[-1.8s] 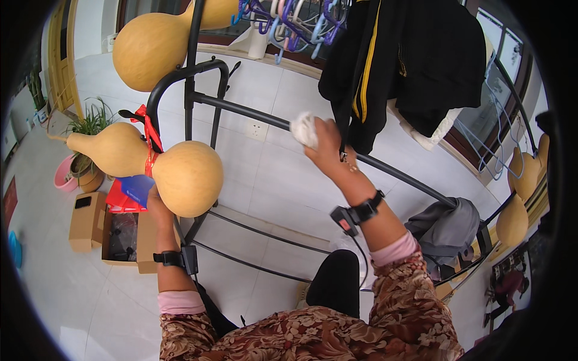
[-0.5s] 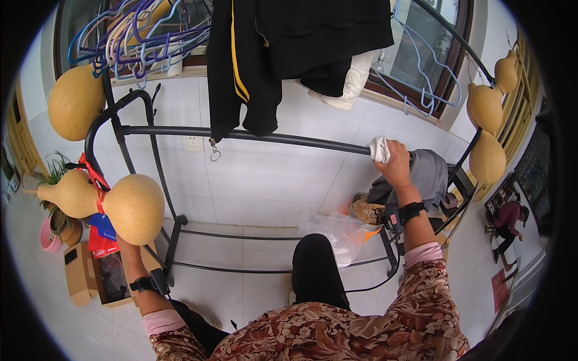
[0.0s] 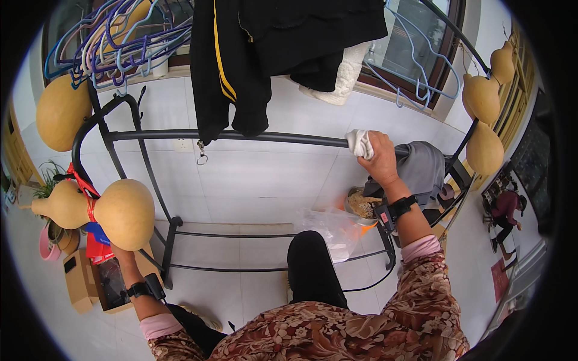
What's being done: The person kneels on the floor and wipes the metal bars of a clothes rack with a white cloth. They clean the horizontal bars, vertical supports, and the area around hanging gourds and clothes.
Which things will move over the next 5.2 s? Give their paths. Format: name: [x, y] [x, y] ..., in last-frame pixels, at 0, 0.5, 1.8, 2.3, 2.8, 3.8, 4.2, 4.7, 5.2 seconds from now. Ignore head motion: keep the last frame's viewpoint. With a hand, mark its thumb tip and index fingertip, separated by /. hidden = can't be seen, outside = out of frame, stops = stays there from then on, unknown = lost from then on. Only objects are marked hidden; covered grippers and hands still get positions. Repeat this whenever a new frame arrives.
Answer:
white cloth: [359, 143] [395, 148] [361, 144] [361, 145] [371, 149] [303, 139] [217, 142] [331, 138] [302, 131]
left hand: [125, 228]/[119, 223] [125, 231]/[120, 227] [171, 174]/[167, 155] [169, 148]/[167, 128] [157, 148]/[162, 132] [175, 145]/[171, 134] [180, 159]/[175, 134] outside/[327, 324] [462, 325]/[472, 313]
right hand: [362, 157]/[366, 134] [394, 160]/[398, 140] [362, 157]/[368, 136] [361, 156]/[368, 137] [376, 162]/[381, 141] [309, 154]/[313, 134] [231, 150]/[237, 136] [339, 152]/[338, 128] [300, 147]/[307, 119]

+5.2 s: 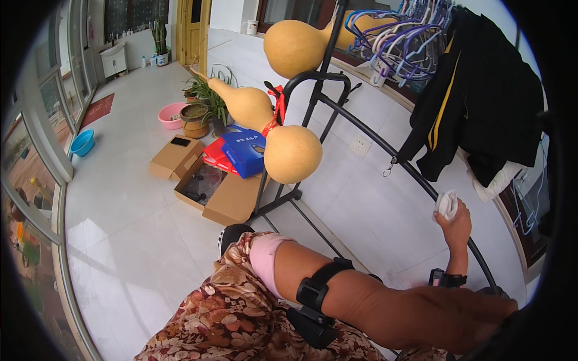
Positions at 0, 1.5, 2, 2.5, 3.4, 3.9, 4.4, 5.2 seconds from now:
white cloth: [447, 205] [376, 132] [329, 97] [401, 158] [467, 235] [386, 145] [336, 106] [480, 261]
left hand: [480, 340]/[477, 356] [287, 194]/[279, 189] [277, 171]/[272, 165] [279, 171]/[270, 161] [269, 162]/[266, 153] [265, 157]/[269, 154] [263, 155]/[268, 151] [267, 148]/[268, 145]
right hand: [437, 216]/[455, 199] [367, 143]/[383, 136] [325, 109]/[337, 105] [396, 171]/[407, 157] [458, 244]/[471, 233] [383, 156]/[396, 147] [338, 122]/[348, 114] [471, 270]/[486, 256]

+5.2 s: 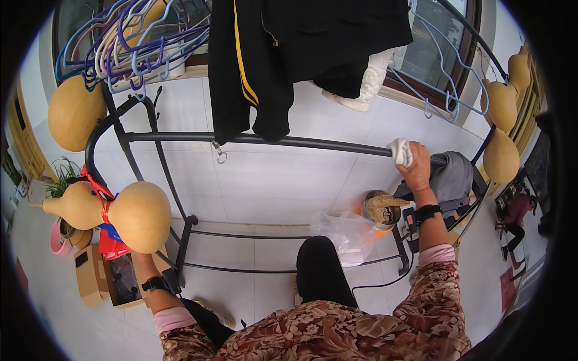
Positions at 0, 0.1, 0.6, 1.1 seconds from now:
white cloth: [401, 152] [417, 155] [408, 150] [313, 139]
left hand: [131, 215]/[130, 210] [132, 214]/[131, 210] [142, 225]/[140, 221] [144, 222]/[142, 222]
right hand: [398, 165]/[404, 144] [414, 165]/[421, 147] [404, 159]/[411, 145] [312, 147]/[316, 128]

